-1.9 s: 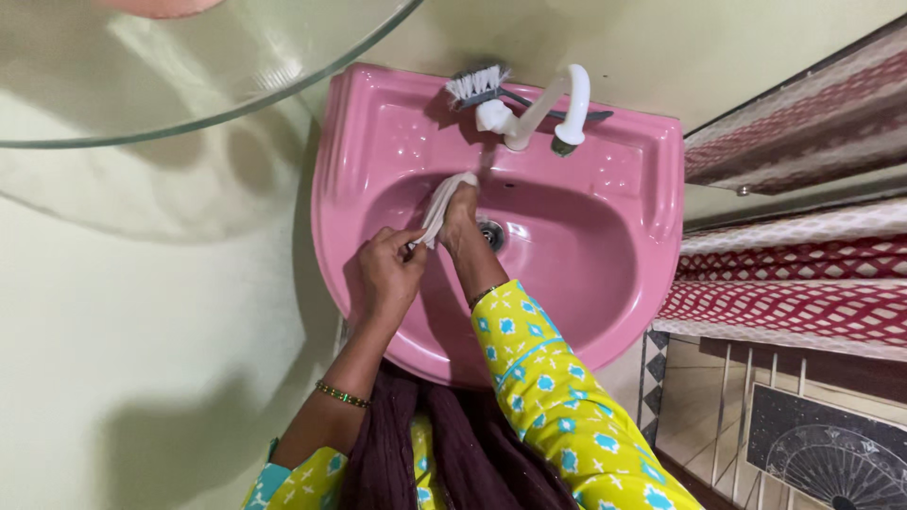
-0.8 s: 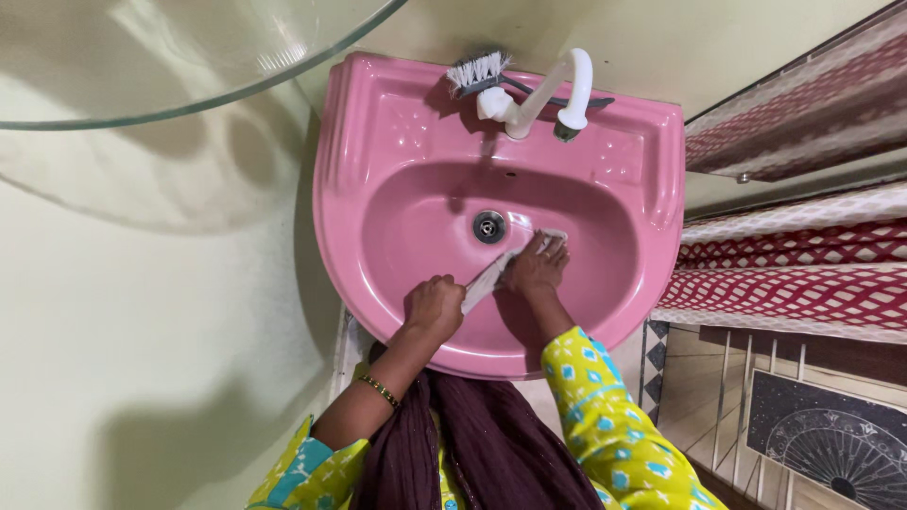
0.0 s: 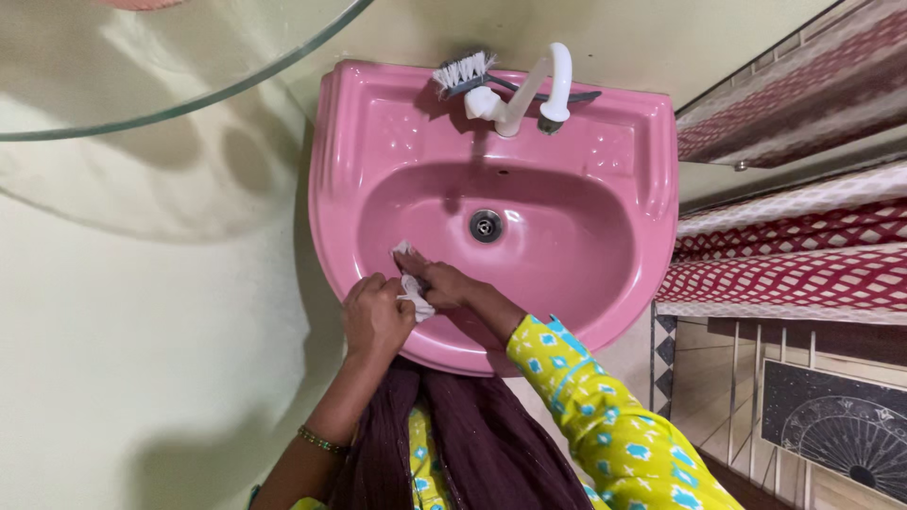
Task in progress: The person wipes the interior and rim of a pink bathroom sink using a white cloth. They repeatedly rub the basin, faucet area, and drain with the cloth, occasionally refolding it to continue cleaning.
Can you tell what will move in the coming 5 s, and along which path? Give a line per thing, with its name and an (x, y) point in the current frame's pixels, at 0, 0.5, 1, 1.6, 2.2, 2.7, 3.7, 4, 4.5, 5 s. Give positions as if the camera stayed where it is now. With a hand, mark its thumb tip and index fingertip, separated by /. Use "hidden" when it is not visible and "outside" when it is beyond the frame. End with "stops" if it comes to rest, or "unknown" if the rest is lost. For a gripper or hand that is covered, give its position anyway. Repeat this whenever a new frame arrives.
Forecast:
white cloth: (412, 288) (450, 315) (404, 281) (568, 328) (592, 333) (663, 277) (568, 334) (512, 336) (425, 297) (494, 327)
left hand: (401, 302)/(396, 294) (423, 324)/(427, 313) (396, 260)/(389, 249) (534, 337)/(549, 330) (571, 348)/(570, 338) (643, 317)/(645, 305) (534, 351)/(547, 337) (478, 344)/(492, 327) (410, 301)/(416, 274) (469, 333)/(473, 311)
right hand: (420, 299)/(397, 250) (469, 340)/(470, 328) (392, 288)/(394, 275) (582, 339)/(572, 318) (593, 356)/(595, 332) (679, 279)/(675, 254) (573, 345)/(580, 322) (521, 361)/(527, 328) (450, 325)/(439, 293) (502, 351)/(501, 322)

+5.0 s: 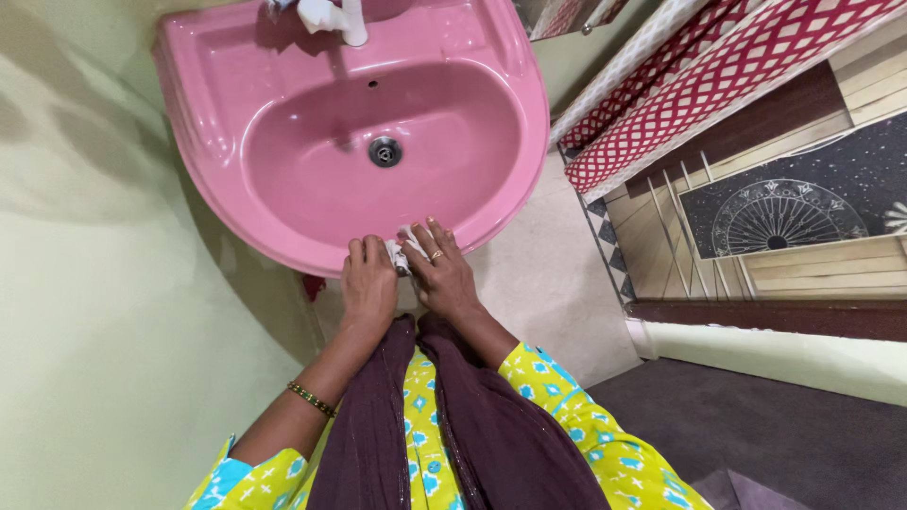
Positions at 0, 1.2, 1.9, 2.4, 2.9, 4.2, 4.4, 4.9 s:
white cloth: (401, 251) (512, 164) (518, 113) (510, 166) (450, 237) (273, 228) (301, 242) (413, 246)
left hand: (381, 267)/(376, 245) (515, 209)/(504, 172) (519, 160)/(511, 133) (497, 205)/(489, 207) (419, 266)/(415, 248) (261, 231)/(247, 200) (292, 239)/(272, 211) (393, 248)/(368, 265)
right hand: (418, 269)/(402, 242) (528, 165)/(519, 129) (535, 112)/(528, 69) (528, 168)/(514, 138) (462, 252)/(455, 218) (308, 271)/(276, 230) (328, 276)/(302, 238) (425, 242)/(417, 231)

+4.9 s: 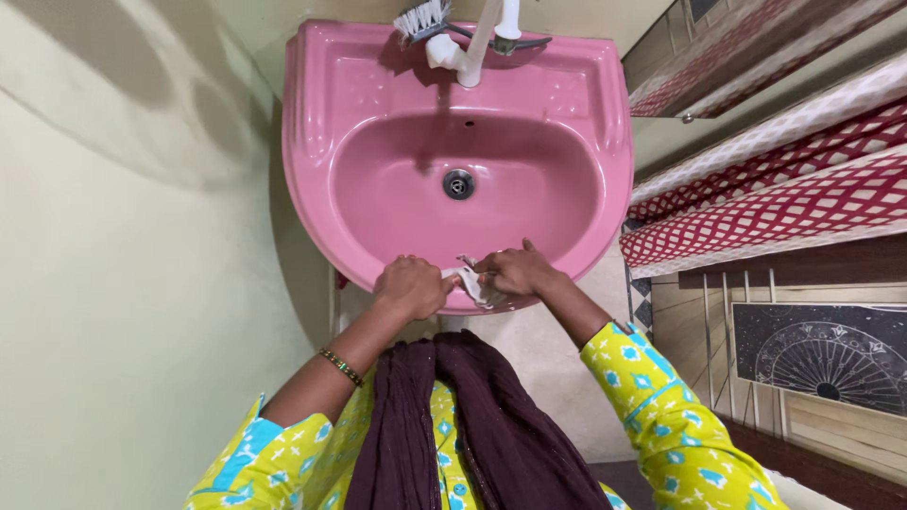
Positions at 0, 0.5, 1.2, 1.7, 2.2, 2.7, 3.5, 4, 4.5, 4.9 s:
white cloth: (472, 283) (501, 225) (378, 207) (486, 243) (551, 94) (583, 93) (620, 81) (631, 137) (616, 226) (633, 161)
left hand: (456, 282)/(425, 287) (506, 255)/(479, 230) (393, 248)/(377, 227) (467, 246)/(467, 238) (502, 150)/(507, 97) (549, 155)/(567, 112) (616, 121)/(615, 81) (612, 183)/(630, 138) (597, 265)/(613, 237) (620, 199)/(638, 159)
right hand: (484, 283)/(478, 269) (502, 251)/(503, 215) (379, 239)/(360, 202) (503, 245)/(495, 235) (515, 134)/(517, 86) (575, 137)/(577, 99) (630, 98)/(639, 77) (640, 155)/(644, 138) (617, 251)/(632, 225) (641, 166)/(658, 139)

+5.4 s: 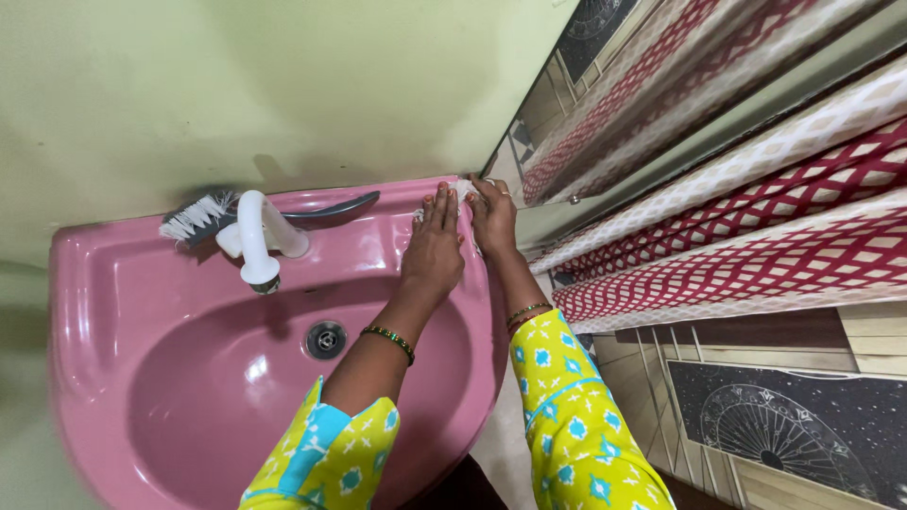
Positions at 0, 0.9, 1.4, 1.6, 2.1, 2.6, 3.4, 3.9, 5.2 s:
white cloth: (459, 197) (477, 279) (471, 345) (461, 368) (405, 440) (286, 467) (437, 373) (370, 448) (169, 419)
left hand: (459, 236)/(450, 189) (481, 339)/(473, 281) (462, 406)/(458, 349) (441, 422)/(441, 368) (377, 470)/(385, 435) (265, 509)/(275, 465) (425, 432)/(422, 390) (334, 488)/(338, 472) (190, 426)/(150, 405)
right hand: (472, 193)/(472, 173) (488, 286)/(486, 260) (475, 353)/(471, 331) (455, 380)/(454, 358) (401, 461)/(401, 429) (306, 506)/(291, 471) (458, 371)/(437, 355) (407, 447)/(378, 430) (191, 469)/(181, 429)

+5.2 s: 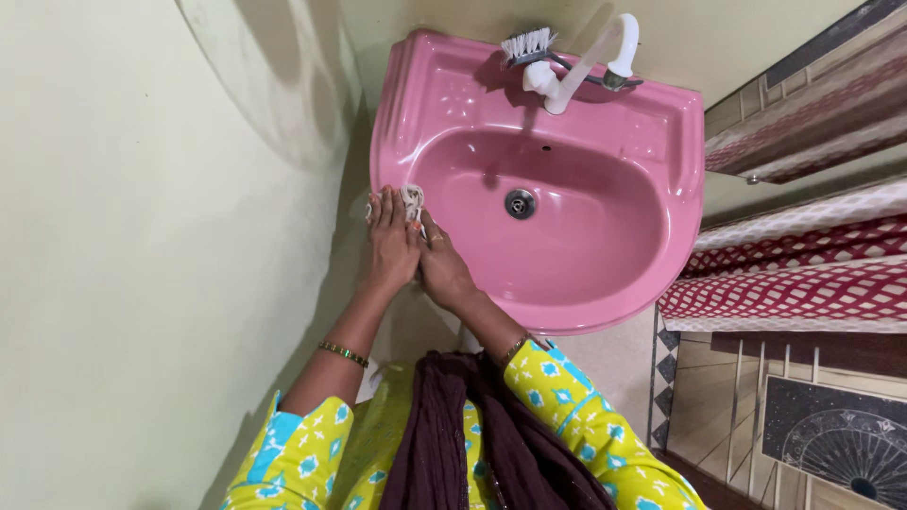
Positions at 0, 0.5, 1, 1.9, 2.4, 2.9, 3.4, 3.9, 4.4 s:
white cloth: (408, 205) (408, 164) (424, 251) (418, 61) (474, 92) (495, 99) (608, 134) (594, 117) (632, 142)
left hand: (414, 221)/(394, 188) (401, 169)/(388, 138) (405, 259)/(401, 255) (418, 133)/(412, 76) (467, 156)/(470, 94) (487, 168)/(489, 91) (572, 203)/(595, 138) (558, 191)/(577, 132) (620, 208)/(632, 153)
right hand: (415, 250)/(415, 217) (405, 237)/(402, 170) (456, 277)/(421, 252) (426, 100)/(416, 55) (493, 120)/(506, 87) (514, 148)/(516, 105) (633, 150)/(633, 128) (586, 139)/(589, 110) (642, 167)/(655, 141)

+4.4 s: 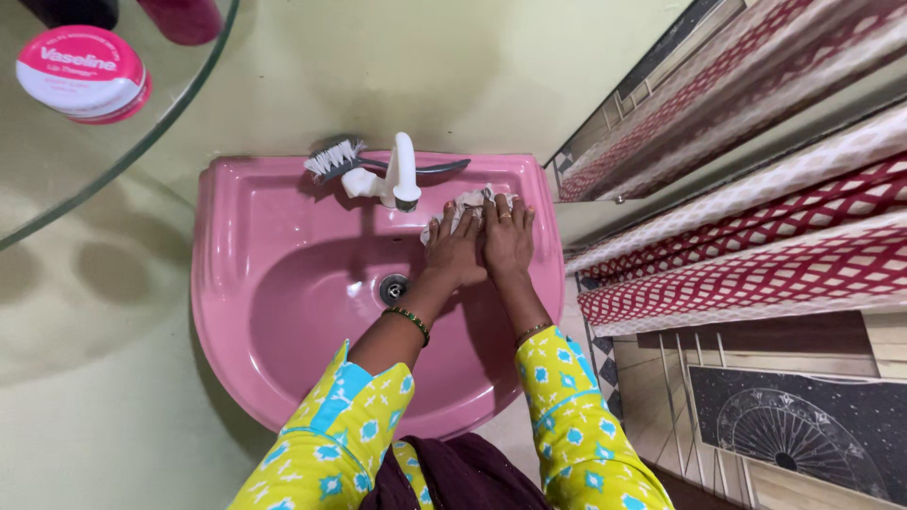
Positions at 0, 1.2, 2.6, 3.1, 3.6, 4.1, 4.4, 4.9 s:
white cloth: (469, 207) (332, 384) (302, 307) (263, 279) (241, 206) (331, 214) (442, 206) (424, 214)
left hand: (480, 273)/(474, 215) (314, 387)/(301, 384) (308, 364)/(294, 355) (254, 327)/(258, 311) (274, 274)/(243, 231) (361, 288)/(329, 227) (436, 286)/(423, 220) (396, 272)/(401, 219)
right hand: (487, 226)/(490, 199) (340, 408)/(326, 392) (315, 346)/(301, 297) (299, 299)/(273, 274) (263, 235)/(254, 207) (374, 277)/(355, 228) (472, 237)/(458, 205) (433, 227)/(429, 209)

